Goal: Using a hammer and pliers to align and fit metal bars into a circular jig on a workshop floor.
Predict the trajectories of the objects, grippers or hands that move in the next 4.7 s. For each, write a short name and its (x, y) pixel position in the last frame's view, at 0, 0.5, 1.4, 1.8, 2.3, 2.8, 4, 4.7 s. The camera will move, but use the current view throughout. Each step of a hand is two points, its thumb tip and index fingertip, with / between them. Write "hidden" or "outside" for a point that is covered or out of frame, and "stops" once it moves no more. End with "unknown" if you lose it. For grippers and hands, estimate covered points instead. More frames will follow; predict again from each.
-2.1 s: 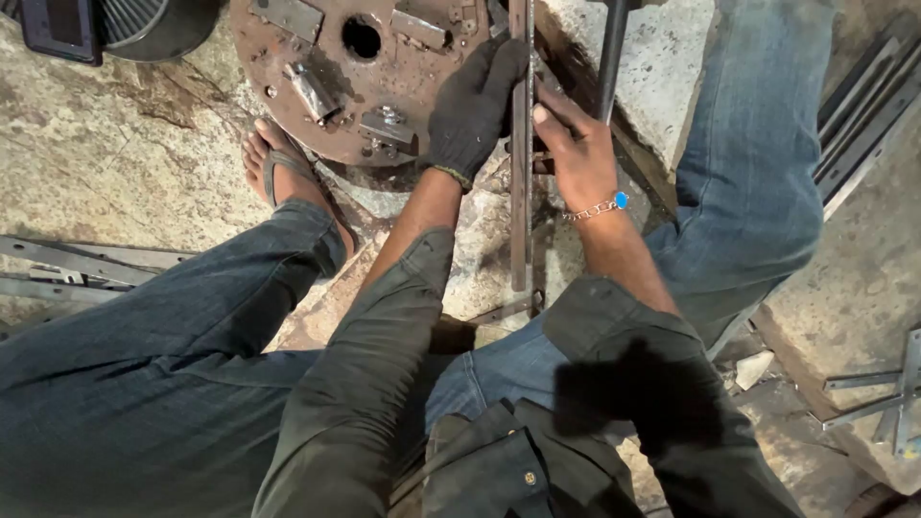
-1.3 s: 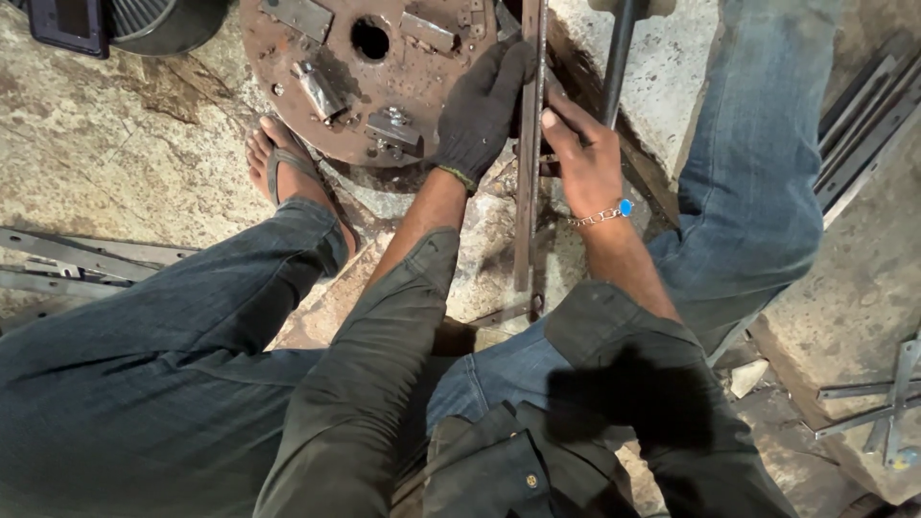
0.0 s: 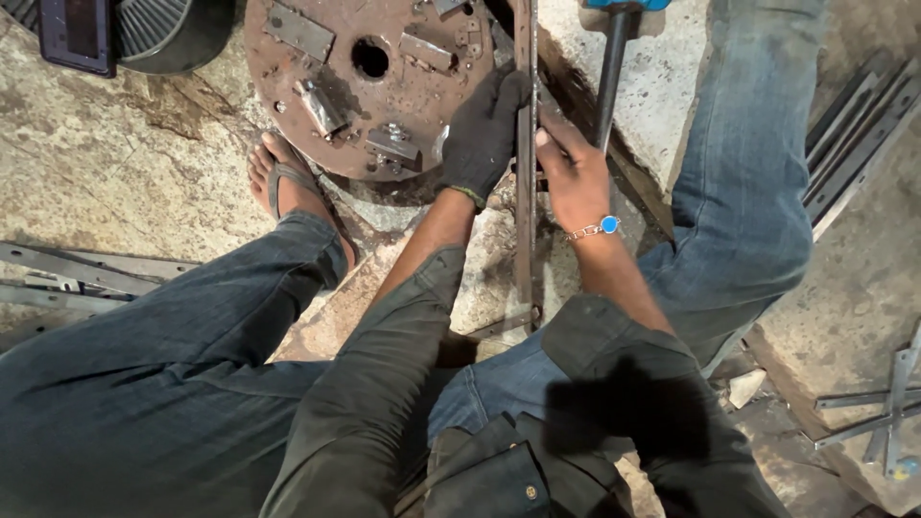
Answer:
flat grey metal bar with holes: (534, 129) (534, 131) (535, 127) (539, 124) (537, 127) (565, 123) (553, 129) (554, 125)
left hand: (517, 78)/(509, 65) (517, 78)/(515, 68) (523, 79)/(524, 75) (527, 87)/(524, 65) (526, 104)/(526, 89) (527, 92)/(532, 78) (531, 94)/(532, 80) (537, 92)/(535, 78)
right hand: (540, 139)/(543, 113) (533, 139)/(543, 115) (532, 142)/(541, 117) (529, 144)/(543, 108) (528, 146)/(545, 109) (567, 123)/(576, 112) (553, 121)/(557, 116) (554, 118)/(559, 111)

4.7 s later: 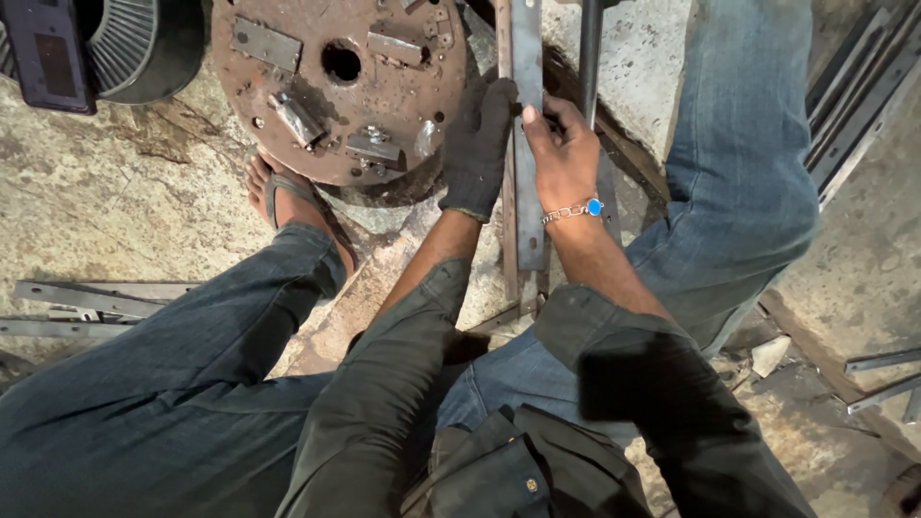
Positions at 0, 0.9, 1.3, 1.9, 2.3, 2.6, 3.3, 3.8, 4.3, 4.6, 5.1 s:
flat grey metal bar with holes: (528, 118) (527, 118) (550, 115) (519, 115) (518, 115) (520, 115) (540, 112) (523, 115) stops
thin rusty metal rod: (508, 144) (505, 144) (495, 141) (498, 142) (499, 142) (499, 141) (483, 134) (492, 139) (497, 142) stops
left hand: (503, 89)/(502, 72) (497, 82)/(498, 69) (476, 72)/(481, 60) (483, 76)/(492, 65) (482, 77)/(491, 65) (481, 76)/(493, 67) (464, 71)/(464, 54) (482, 74)/(486, 70) (489, 70)/(489, 66) stops
right hand: (526, 112)/(533, 102) (526, 111)/(528, 102) (567, 91)/(543, 93) (509, 117)/(538, 68) (509, 116)/(539, 65) (510, 115)/(538, 69) (542, 103)/(546, 84) (523, 113)/(526, 94) stops

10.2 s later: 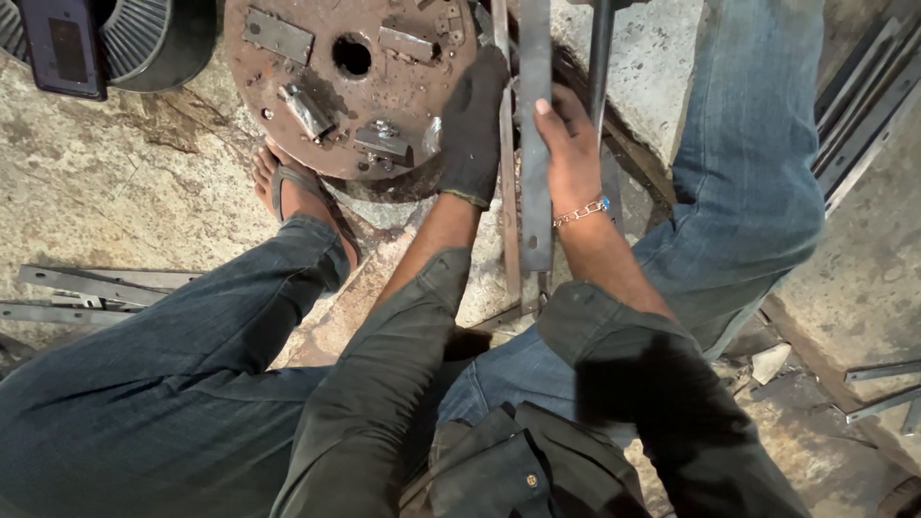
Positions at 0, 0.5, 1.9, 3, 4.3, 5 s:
flat grey metal bar with holes: (535, 112) (558, 110) (556, 109) (561, 107) (537, 113) (530, 122)
thin rusty metal rod: (507, 138) (505, 128) (515, 120) (513, 128) (516, 140) (509, 144)
left hand: (487, 64)/(496, 49) (478, 42)/(513, 65) (476, 28)/(512, 61) (478, 23)/(519, 54) (489, 39)/(505, 42) (489, 46)/(505, 61)
right hand: (541, 108)/(537, 89) (570, 95)/(566, 78) (569, 96)/(563, 74) (573, 82)/(565, 78) (531, 115)/(549, 62) (522, 118)/(542, 65)

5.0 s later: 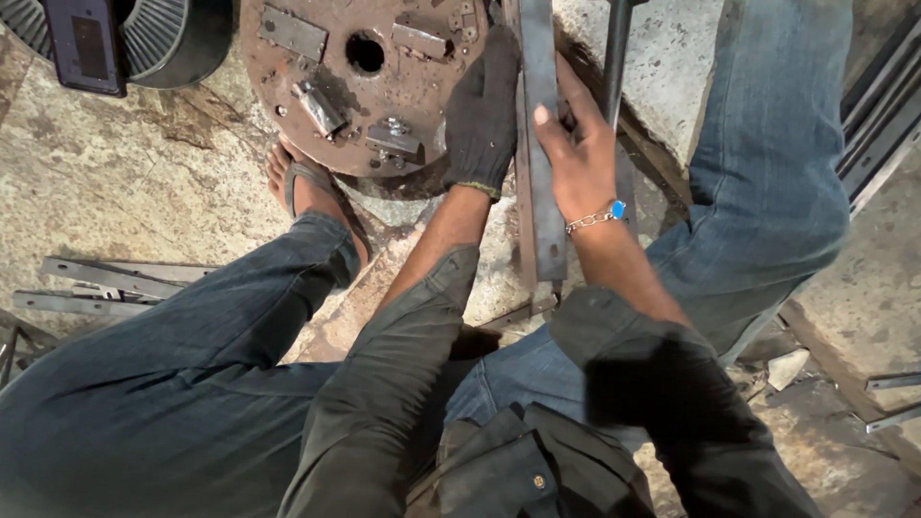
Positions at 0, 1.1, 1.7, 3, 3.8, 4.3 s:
left hand: (501, 41)/(518, 55) (497, 48)/(511, 41) (501, 55)/(503, 38) (491, 57)/(495, 35) (485, 54)/(509, 52) (478, 51)/(492, 40)

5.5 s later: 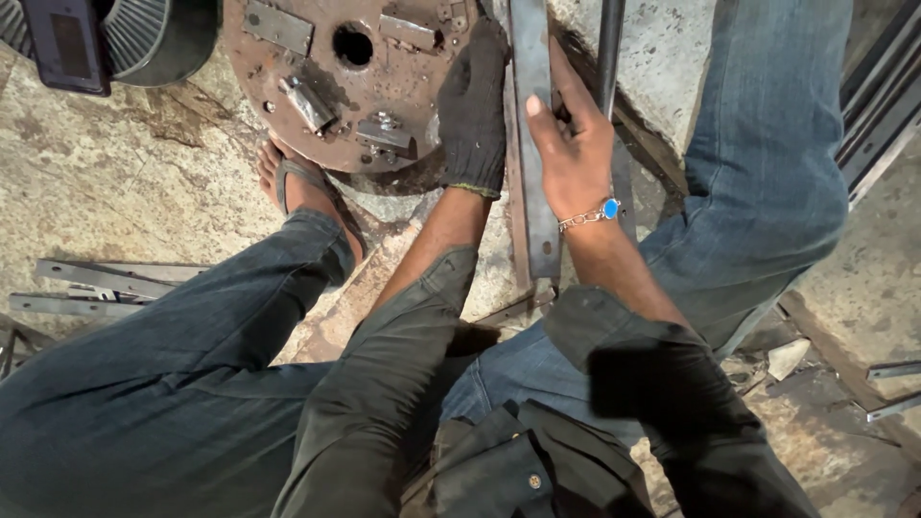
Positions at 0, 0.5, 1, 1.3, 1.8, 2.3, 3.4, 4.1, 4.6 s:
flat grey metal bar with holes: (535, 115) (536, 112) (541, 111) (543, 112) (541, 110) (555, 106) (520, 46) (423, 28) (431, 35)
thin rusty metal rod: (514, 135) (514, 133) (517, 132) (519, 134) (518, 131) (518, 130) (464, 168) stops
blue-headed hammer with black handle: (612, 17) (612, 17) (612, 17) (612, 17) (612, 17) (612, 17) (612, 17) (612, 17) outside
left hand: (484, 44)/(509, 46) (485, 41)/(508, 35) (490, 39)/(513, 38) (496, 39)/(521, 57) (491, 44)/(510, 32) (519, 46)/(525, 55) (439, 106)/(435, 109) (390, 127)/(381, 129) (402, 134)/(378, 117)
right hand: (528, 101)/(551, 43) (529, 100)/(555, 44) (534, 101)/(561, 42) (535, 101)/(561, 44) (534, 101)/(559, 45) (552, 94)/(583, 41) (526, 45)/(532, 28) (537, 38)/(551, 16) (612, 31)/(639, 6)

